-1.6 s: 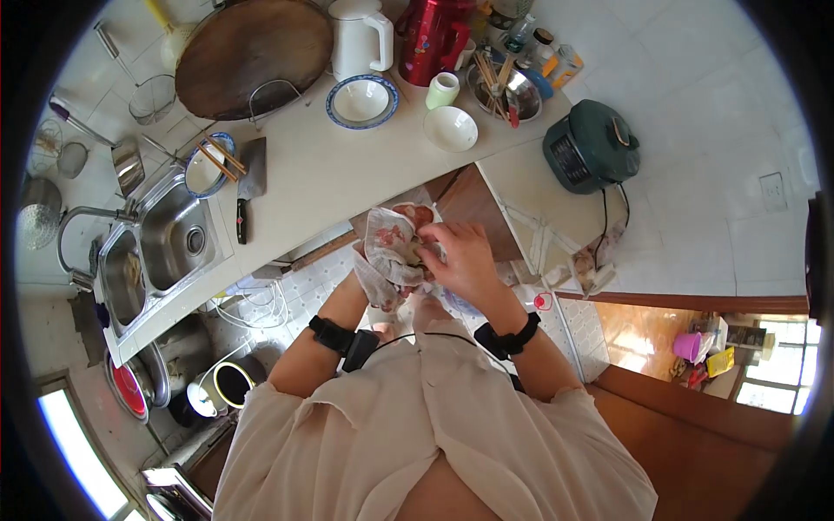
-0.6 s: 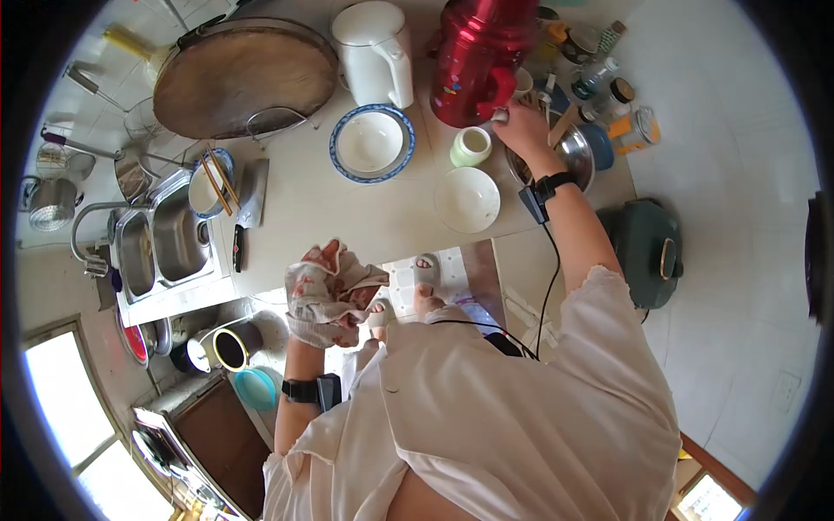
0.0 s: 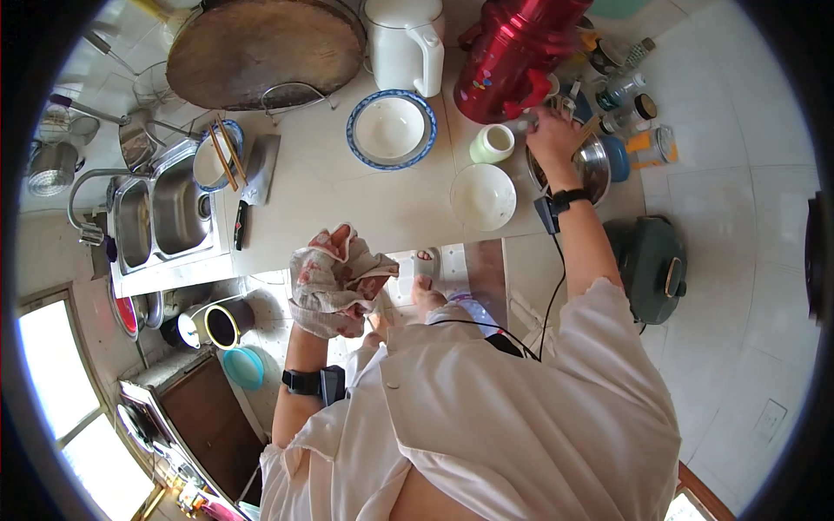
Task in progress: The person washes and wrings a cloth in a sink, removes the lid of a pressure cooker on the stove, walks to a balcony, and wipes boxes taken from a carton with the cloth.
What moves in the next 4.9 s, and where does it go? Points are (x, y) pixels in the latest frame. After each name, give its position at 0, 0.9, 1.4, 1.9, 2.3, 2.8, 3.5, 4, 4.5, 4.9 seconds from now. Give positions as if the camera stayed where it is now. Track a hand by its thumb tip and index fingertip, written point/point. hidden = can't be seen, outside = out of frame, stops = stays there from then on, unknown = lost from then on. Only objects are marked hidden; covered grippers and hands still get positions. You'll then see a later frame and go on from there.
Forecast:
white and pink floral cloth: (336, 283) (268, 328) (296, 359) (382, 431) (477, 488) outside (589, 520) (637, 503) (693, 462) (719, 420)
left hand: (330, 246)/(336, 235) (270, 338)/(268, 320) (309, 380)/(317, 366) (398, 467)/(432, 454) (461, 491)/(477, 488) outside outside/(596, 514) (652, 506)/(654, 496) (704, 457)/(701, 453) (728, 416)/(724, 409)
right hand: (531, 125)/(535, 113) (269, 321)/(271, 304) (290, 355)/(284, 336) (400, 405)/(374, 389) (490, 497)/(495, 480) outside outside/(597, 515) (632, 507)/(638, 497) (697, 458)/(702, 453) (725, 412)/(724, 408)

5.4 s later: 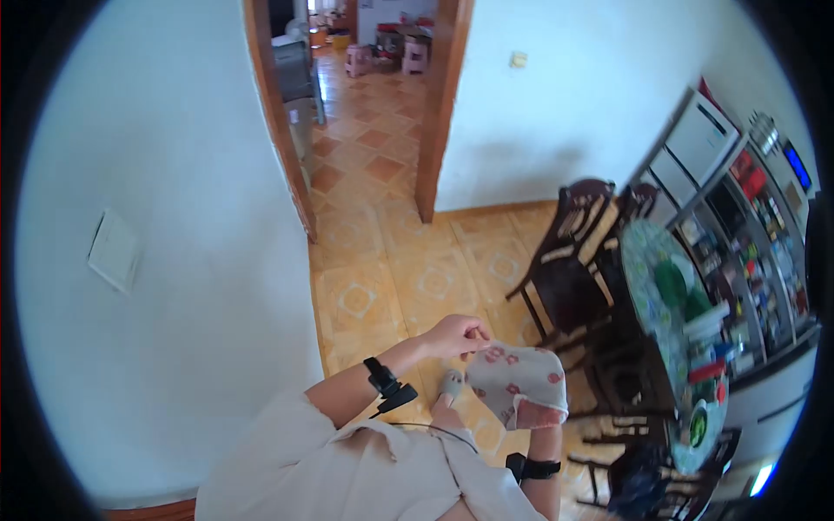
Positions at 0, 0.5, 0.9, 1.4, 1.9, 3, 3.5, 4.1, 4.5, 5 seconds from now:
white and pink floral cloth: (520, 383) (492, 210) (415, 146) (394, 86) (378, 66) (387, 46) (367, 31) (366, 25) (368, 19) (363, 25)
left hand: (491, 344)/(485, 342) (380, 195)/(379, 202) (326, 175)/(330, 181) (359, 94)/(362, 98) (341, 67)/(343, 69) (359, 37)/(360, 39) (365, 26)/(368, 29) (363, 20)/(363, 21) (367, 20)/(369, 20) (360, 21)/(361, 23)
right hand: (557, 371)/(541, 354) (490, 201)/(479, 197) (417, 131)/(402, 137) (386, 82)/(384, 87) (368, 66)/(370, 67) (382, 44)/(383, 46) (366, 31)/(363, 33) (374, 27)/(369, 29) (363, 17)/(365, 17) (364, 24)/(365, 26)

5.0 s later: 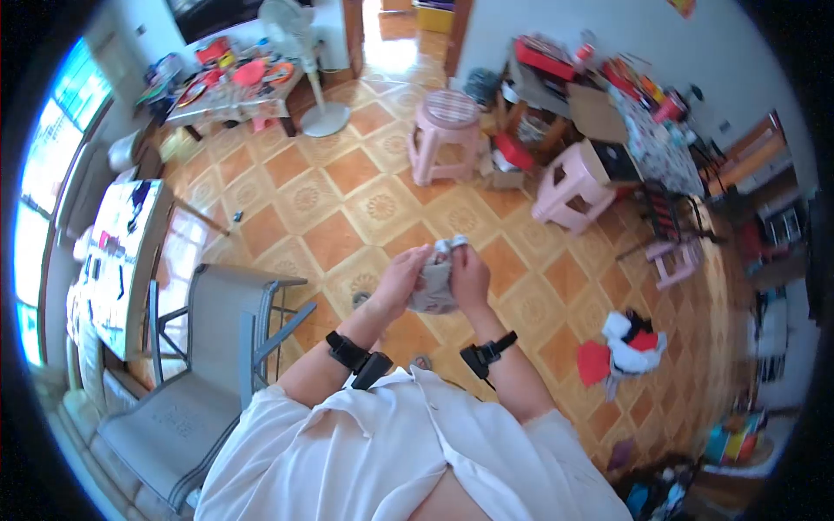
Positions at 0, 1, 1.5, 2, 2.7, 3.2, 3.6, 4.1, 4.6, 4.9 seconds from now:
white and pink floral cloth: (437, 277) (382, 124) (557, 134) (648, 173) (697, 222) (729, 277) (746, 291) (763, 298) (765, 320) (770, 306)
left hand: (425, 249)/(433, 256) (378, 120)/(393, 132) (559, 119)/(562, 126) (638, 172)/(644, 180) (703, 217)/(703, 222) (740, 276)/(735, 277) (749, 290)/(744, 298) (762, 302)/(760, 307) (772, 317)/(771, 318) (773, 303)/(772, 304)
right hand: (453, 248)/(453, 251) (374, 106)/(373, 104) (570, 126)/(569, 132) (637, 149)/(639, 155) (705, 227)/(701, 231) (728, 281)/(723, 277) (751, 288)/(749, 293) (767, 293)/(766, 294) (763, 323)/(761, 325) (772, 309)/(770, 308)

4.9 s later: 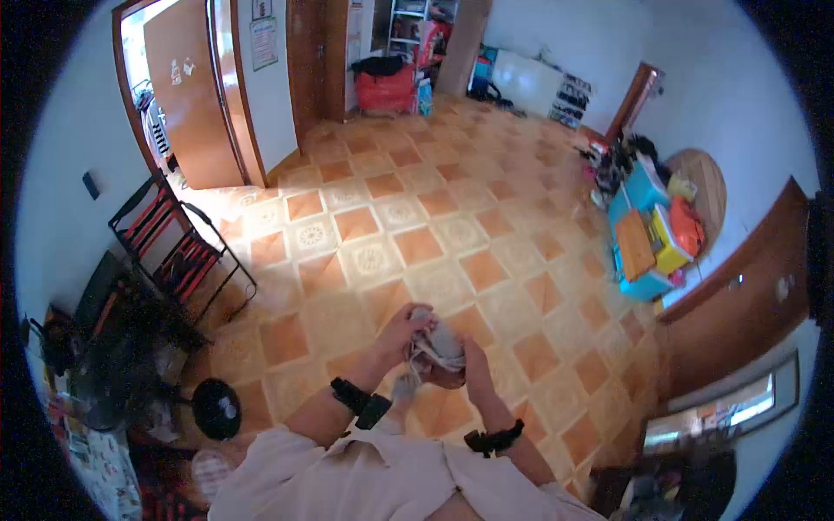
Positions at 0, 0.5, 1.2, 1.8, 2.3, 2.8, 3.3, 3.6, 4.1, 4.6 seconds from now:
white and pink floral cloth: (437, 350) (510, 185) (507, 115) (526, 98) (532, 86) (537, 77) (549, 78) (549, 73) (561, 79) (581, 87)
left hand: (433, 322)/(435, 315) (505, 172)/(510, 180) (499, 112)/(496, 117) (522, 94)/(520, 96) (529, 84)/(526, 85) (536, 75)/(534, 77) (547, 76)/(547, 79) (548, 75)/(549, 76) (558, 76)/(558, 78) (569, 80)/(569, 81)
right hand: (459, 342)/(446, 341) (514, 167)/(518, 174) (517, 106)/(517, 110) (535, 94)/(534, 97) (538, 81)/(536, 83) (542, 75)/(542, 76) (554, 76)/(554, 78) (548, 69)/(549, 69) (566, 79)/(567, 81) (583, 86)/(583, 88)

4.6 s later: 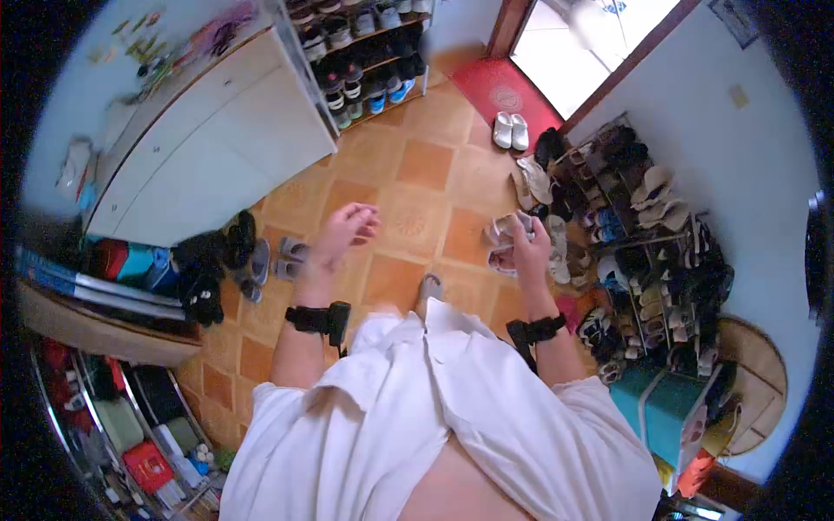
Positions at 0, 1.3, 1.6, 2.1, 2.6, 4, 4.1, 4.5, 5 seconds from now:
white and pink floral cloth: (507, 241) (580, 11) (596, 3) (618, 10) (621, 16) (623, 25) (625, 23) (609, 16) (610, 28)
dark brown metal door: hidden (655, 36) (655, 36) (655, 36) (677, 37) (649, 16) (649, 10) outside outside
left hand: (367, 211)/(375, 213) outside outside (617, 1)/(618, 3) (661, 7)/(661, 3) (636, 5)/(638, 4) (638, 7)/(641, 7) (647, 17)/(650, 20) (655, 45)/(656, 48)
right hand: (515, 218)/(514, 223) (594, 9)/(593, 13) (611, 3)/(609, 6) (628, 12)/(627, 15) (630, 19)/(630, 21) (631, 29)/(629, 32) (631, 26)/(630, 29) (617, 19)/(615, 22) (615, 27)/(609, 31)

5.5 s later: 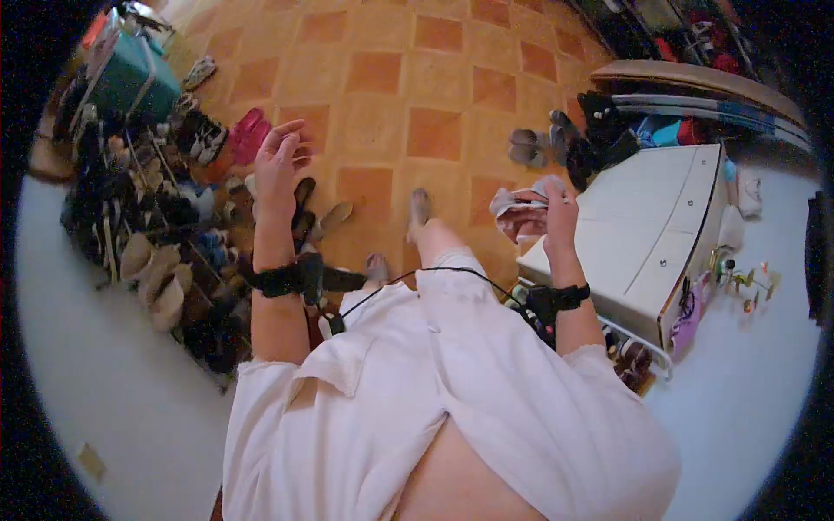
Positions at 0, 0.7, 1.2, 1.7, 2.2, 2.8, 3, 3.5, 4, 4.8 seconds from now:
white and pink floral cloth: (524, 211) outside outside outside hidden hidden hidden hidden hidden hidden
left hand: (295, 134)/(301, 125) outside outside outside unknown
right hand: (550, 182)/(547, 181) outside outside unknown

